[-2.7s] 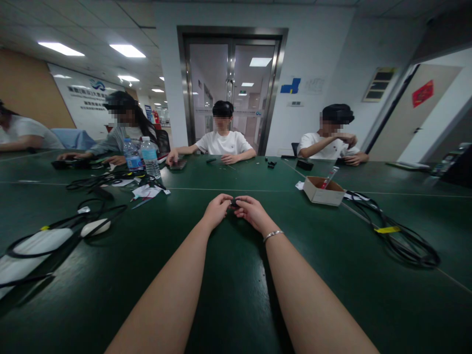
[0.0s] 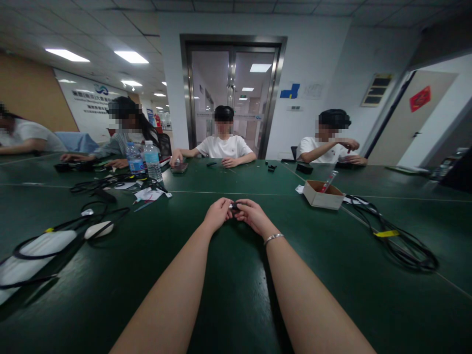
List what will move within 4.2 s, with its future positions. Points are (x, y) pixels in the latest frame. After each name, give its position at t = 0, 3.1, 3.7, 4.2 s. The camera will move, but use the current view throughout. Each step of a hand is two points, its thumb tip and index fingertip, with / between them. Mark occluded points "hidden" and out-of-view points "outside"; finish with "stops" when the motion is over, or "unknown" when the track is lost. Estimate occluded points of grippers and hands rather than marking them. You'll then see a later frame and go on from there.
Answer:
right hand: (237, 205)/(238, 202) (237, 215)/(238, 211) (236, 215)/(235, 209) (234, 212)/(234, 206)

